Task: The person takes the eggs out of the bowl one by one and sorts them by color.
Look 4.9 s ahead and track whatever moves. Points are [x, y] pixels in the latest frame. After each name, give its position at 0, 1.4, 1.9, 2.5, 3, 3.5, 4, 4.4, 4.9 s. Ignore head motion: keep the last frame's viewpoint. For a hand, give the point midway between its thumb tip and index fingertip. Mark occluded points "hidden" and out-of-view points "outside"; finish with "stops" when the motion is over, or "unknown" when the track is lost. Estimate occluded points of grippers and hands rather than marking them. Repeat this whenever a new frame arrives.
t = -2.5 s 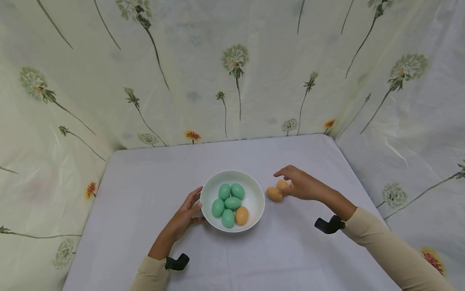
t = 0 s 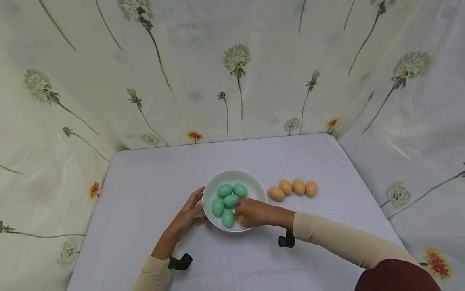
orange egg: [240, 216] [269, 192] [309, 178] [328, 183] [329, 189] [325, 189] stops
right hand: [251, 219] [272, 193] [309, 178] [326, 182] [328, 186] [324, 189] [324, 189] [325, 186] [314, 174]

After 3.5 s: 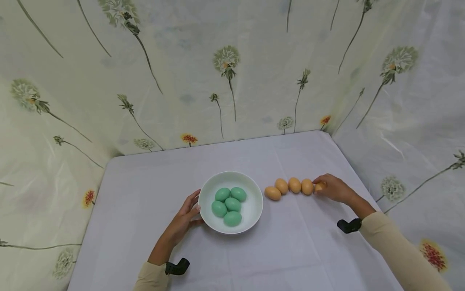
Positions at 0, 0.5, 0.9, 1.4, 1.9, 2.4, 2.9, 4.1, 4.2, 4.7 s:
right hand: [320, 186] [319, 187] [320, 183] [308, 172] [275, 176] [255, 186] [246, 190] [241, 198] [242, 198] [244, 194]

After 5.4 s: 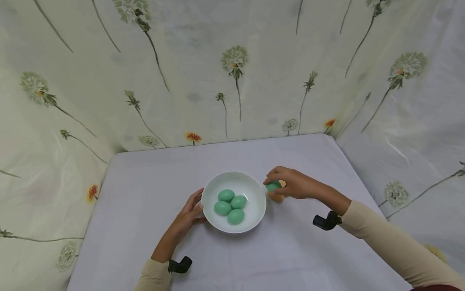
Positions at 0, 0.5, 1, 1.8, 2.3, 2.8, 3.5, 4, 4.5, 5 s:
green egg: [273, 186] [287, 199] [287, 211] [287, 215] stops
right hand: [277, 188] [290, 200] [290, 211] [289, 213] [292, 195] [262, 184] [236, 191] [232, 196] [231, 201] [233, 197]

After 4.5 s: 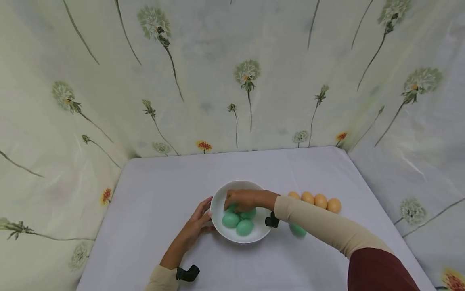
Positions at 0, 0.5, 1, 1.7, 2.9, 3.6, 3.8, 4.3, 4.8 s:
green egg: [233, 207] [235, 206] [248, 194] [284, 194] [312, 216] [312, 223] stops
right hand: [240, 209] [242, 206] [252, 197] [285, 196] [312, 214] [312, 218] [312, 219] [313, 218] [314, 207]

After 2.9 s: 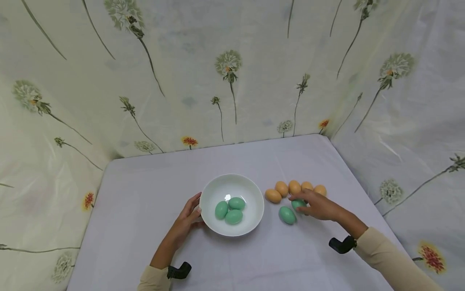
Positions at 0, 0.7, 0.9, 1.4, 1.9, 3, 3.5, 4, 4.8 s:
green egg: [237, 204] [237, 204] [237, 204] [237, 204] [237, 204] [237, 204] [235, 202] [236, 202] [244, 196]
right hand: [299, 202] [299, 206] [299, 207] [300, 206] [300, 195] [246, 197] [242, 203] [242, 204] [249, 197]

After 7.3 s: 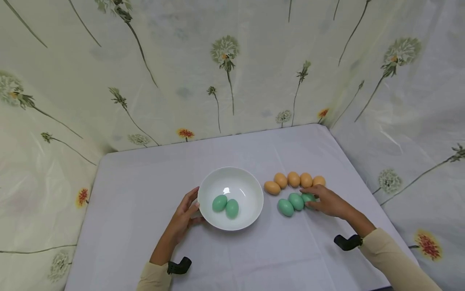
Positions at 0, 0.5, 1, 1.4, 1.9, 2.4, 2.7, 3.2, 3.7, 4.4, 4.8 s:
green egg: [219, 203] [219, 203] [219, 203] [219, 203] [219, 203] [219, 203] [218, 205] [215, 207] [225, 194] [277, 175] [307, 182]
right hand: [310, 195] [312, 185] [274, 178] [248, 183] [230, 190] [225, 198] [226, 201] [224, 208] [232, 196] [280, 175] [309, 181]

